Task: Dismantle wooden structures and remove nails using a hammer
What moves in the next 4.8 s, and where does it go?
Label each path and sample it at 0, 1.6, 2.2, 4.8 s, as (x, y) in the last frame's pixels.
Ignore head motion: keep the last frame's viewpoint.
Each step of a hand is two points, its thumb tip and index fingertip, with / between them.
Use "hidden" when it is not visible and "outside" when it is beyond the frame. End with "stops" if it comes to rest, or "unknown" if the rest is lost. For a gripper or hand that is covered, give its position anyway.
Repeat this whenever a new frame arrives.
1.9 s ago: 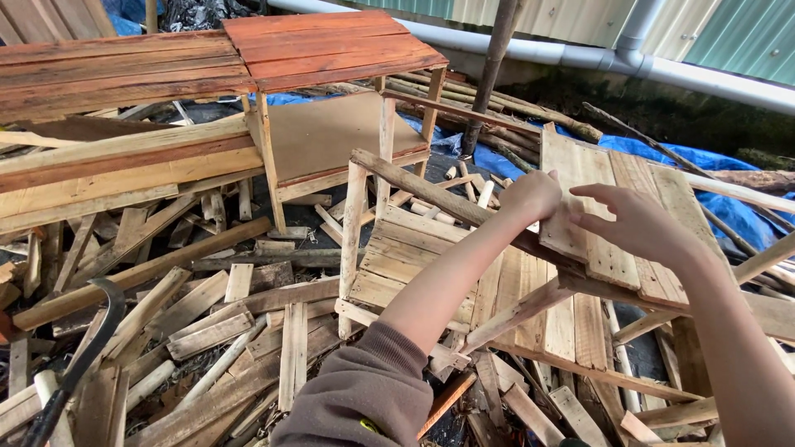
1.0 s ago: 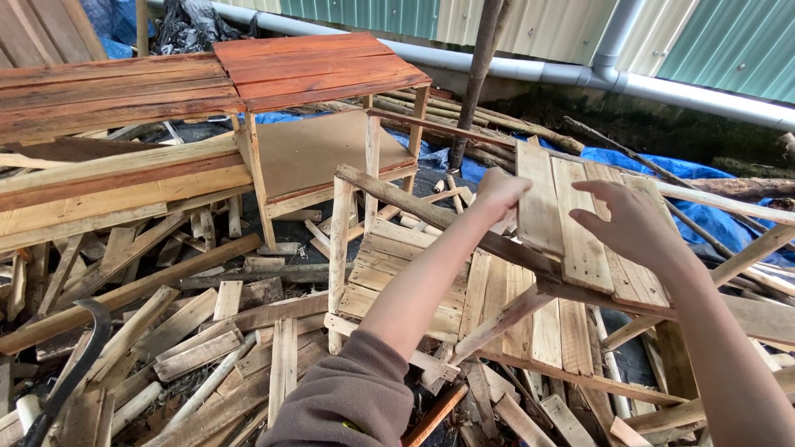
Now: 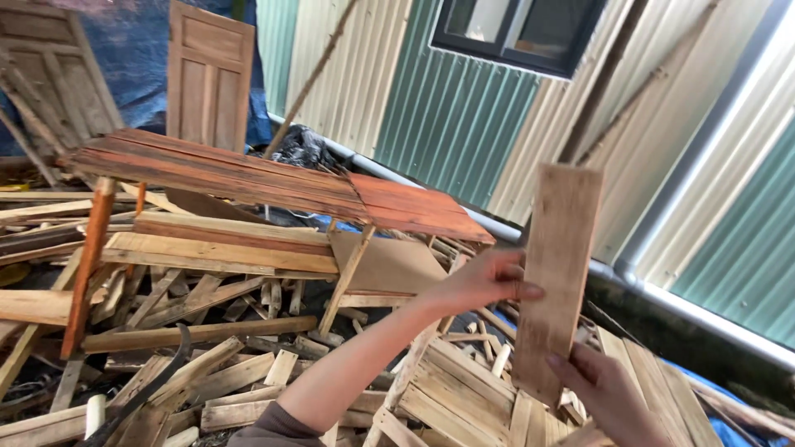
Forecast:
short pale wooden plank: (556, 283) outside outside outside
left hand: (532, 295)/(544, 272) (238, 407)/(244, 375) outside outside

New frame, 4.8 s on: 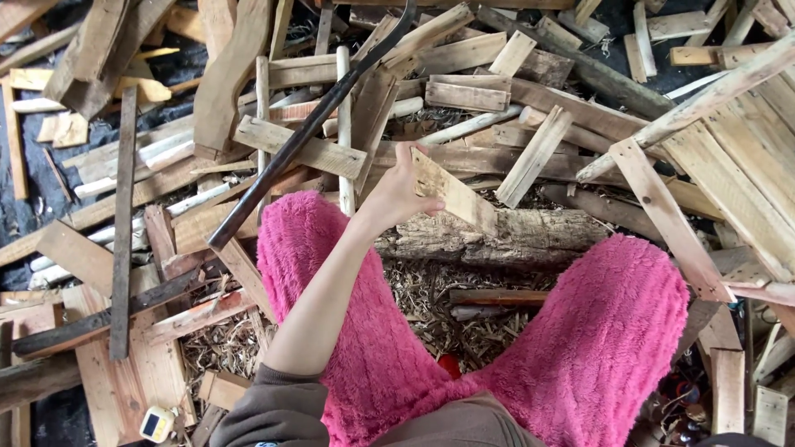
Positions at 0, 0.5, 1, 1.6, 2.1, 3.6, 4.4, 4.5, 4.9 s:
short pale wooden plank: (452, 194) (452, 197) (416, 213) (421, 218) (421, 219) (426, 227) (419, 224) (420, 223) (446, 174)
claw hammer: hidden (711, 304) (514, 270) (511, 273) (509, 271) (532, 221) (512, 269) (514, 270) (556, 279)
left hand: (441, 210)/(423, 158) (435, 209)/(404, 165) (389, 231)/(347, 185) (379, 235)/(357, 197) (383, 236)/(362, 211) (373, 253)/(353, 227) (375, 245)/(349, 233) (375, 242)/(349, 230) (413, 170)/(403, 155)

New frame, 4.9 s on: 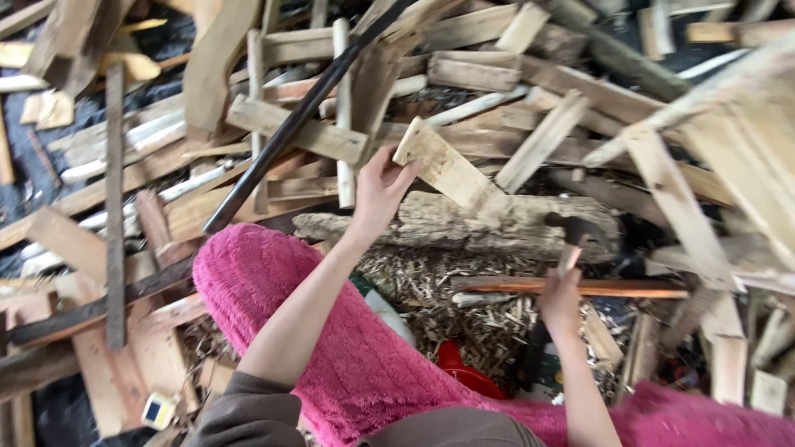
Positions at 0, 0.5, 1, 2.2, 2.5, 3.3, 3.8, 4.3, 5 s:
short pale wooden plank: (453, 171) (503, 206) (522, 209) (495, 218) (504, 222) (514, 218) (519, 210) (517, 212) (494, 233)
claw hammer: (559, 279) (552, 311) (561, 313) (546, 298) (543, 300) (541, 284) (537, 276) (536, 277) (590, 275)
left hand: (418, 166)/(407, 149) (489, 147)/(492, 143) (510, 138)/(513, 140) (485, 254)/(481, 252) (482, 261)/(480, 259) (473, 246)/(467, 258) (472, 246)/(463, 254) (466, 245)/(464, 254) (451, 256)/(447, 253)
right hand: (546, 274)/(559, 278) (565, 279)/(553, 270) (509, 323)/(493, 304) (536, 309)/(552, 327) (521, 308)/(530, 318) (538, 300)/(545, 258) (534, 300)/(537, 257) (532, 291)/(531, 263) (575, 276)/(585, 249)

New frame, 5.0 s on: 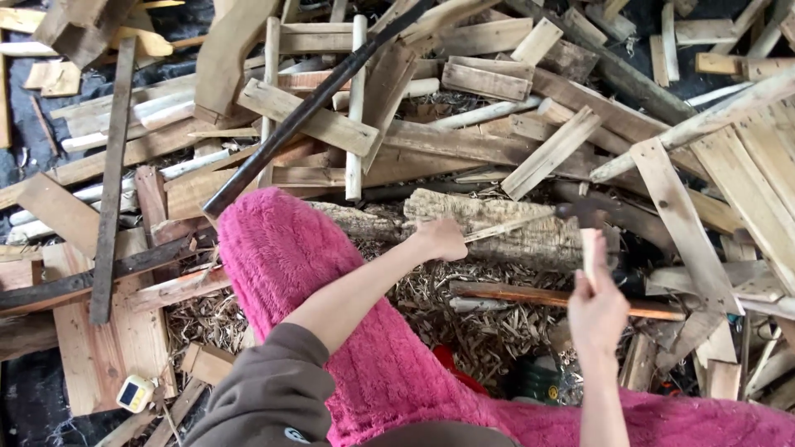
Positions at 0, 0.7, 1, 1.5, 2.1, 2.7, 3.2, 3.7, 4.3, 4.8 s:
short pale wooden plank: (497, 228) (500, 219) (489, 228) (490, 223) (501, 215) (491, 207) (481, 201) (477, 203) (472, 219) (475, 214)
claw hammer: (593, 273) (624, 282) (556, 279) (596, 287) (584, 276) (578, 271) (561, 269) (560, 267) (559, 267) (602, 273)
left hand: (452, 249)/(448, 246) (442, 247)/(439, 242) (438, 245)/(432, 250) (441, 238)/(438, 208) (437, 220)/(453, 194) (421, 209)/(439, 184) (408, 186)/(431, 169) (404, 187)/(418, 173) (413, 222)/(429, 188) (421, 230)/(432, 191)
right hand: (578, 274)/(590, 247) (607, 272)/(608, 256) (551, 281)/(550, 277) (586, 275)/(601, 257) (574, 281)/(581, 265) (568, 273)/(585, 249) (550, 273)/(556, 253) (551, 271)/(568, 248) (546, 273)/(552, 267) (588, 264)/(591, 252)

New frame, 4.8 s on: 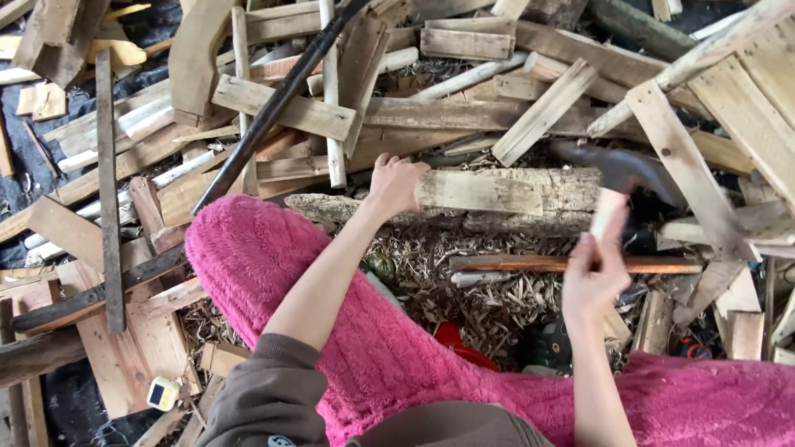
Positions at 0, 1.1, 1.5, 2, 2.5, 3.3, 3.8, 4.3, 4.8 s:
short pale wooden plank: (470, 191) (471, 193) (464, 161) (516, 31) (491, 61) (482, 56) (557, 130) (613, 196) outside
claw hammer: (599, 242) (576, 250) (583, 254) (554, 262) (558, 264) (528, 268) (536, 278) (547, 289) (557, 301)
left hand: (416, 213)/(425, 172) (409, 211)/(419, 170) (406, 180)/(413, 136) (466, 123)/(505, 136) (460, 140)/(521, 120) (490, 210)/(533, 137) (478, 246)/(489, 204) (492, 308)/(539, 281) (533, 291)/(545, 280)
right hand: (583, 234)/(585, 221) (559, 246)/(558, 241) (570, 243)/(597, 221) (543, 254)/(581, 223) (549, 261)/(587, 231) (531, 244)/(563, 219) (536, 240)/(519, 229) (538, 263)/(555, 240) outside

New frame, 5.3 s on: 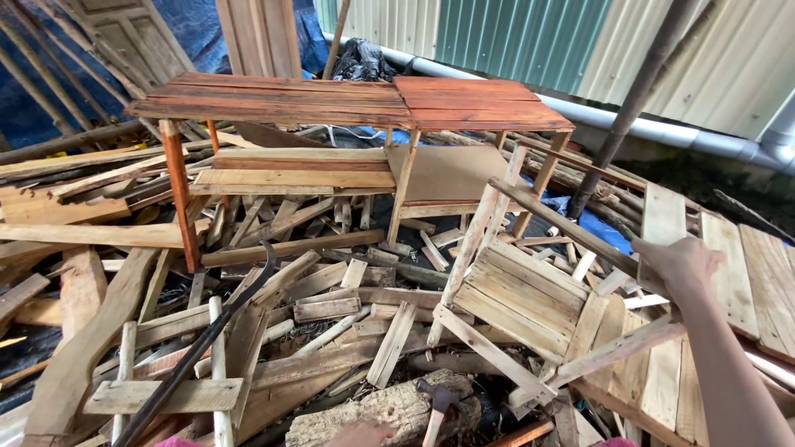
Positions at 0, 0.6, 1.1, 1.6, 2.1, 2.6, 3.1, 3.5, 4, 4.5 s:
short pale wooden plank: (662, 233) (668, 238) (677, 235) (676, 246) (677, 242) (677, 243) (683, 245) (676, 246) (675, 240) (682, 244)
left hand: (386, 445)/(390, 439) outside outside outside outside stops
right hand: (635, 245)/(655, 278) (653, 239)/(667, 267) (653, 238)/(684, 261) (652, 248)/(680, 261) (651, 251)/(686, 260) (651, 255)/(680, 249) (683, 214)/(692, 230) (643, 245)/(656, 237) (627, 229)/(651, 265) (627, 240)/(661, 272)

